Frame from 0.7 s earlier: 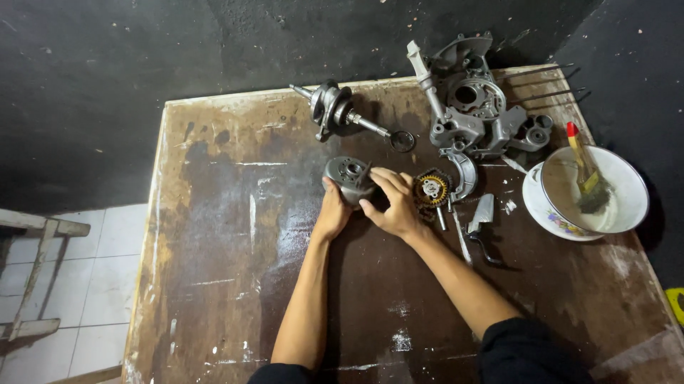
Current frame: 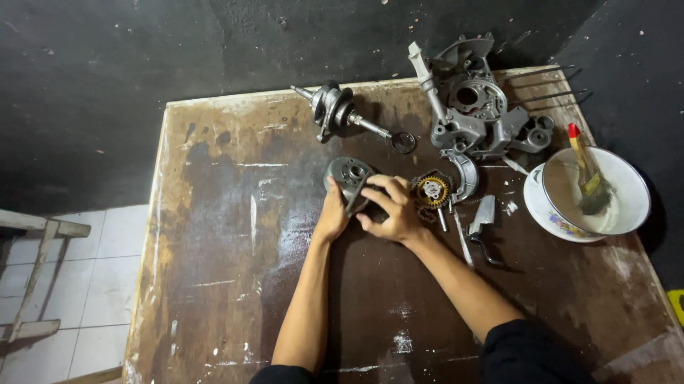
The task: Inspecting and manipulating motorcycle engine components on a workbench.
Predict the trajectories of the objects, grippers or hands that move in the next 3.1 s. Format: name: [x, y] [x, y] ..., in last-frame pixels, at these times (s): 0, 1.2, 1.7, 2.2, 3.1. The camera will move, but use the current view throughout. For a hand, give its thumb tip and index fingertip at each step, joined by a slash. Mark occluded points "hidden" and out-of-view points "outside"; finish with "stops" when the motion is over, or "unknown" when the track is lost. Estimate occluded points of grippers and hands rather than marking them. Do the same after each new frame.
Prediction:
folded gray sandpaper strip: [358, 196] [359, 197] [369, 178] [357, 196] [357, 197]
right hand: [362, 216]/[364, 192] [362, 218]/[365, 194] [363, 203]/[373, 175] [359, 217]/[364, 189] [360, 218]/[363, 191]

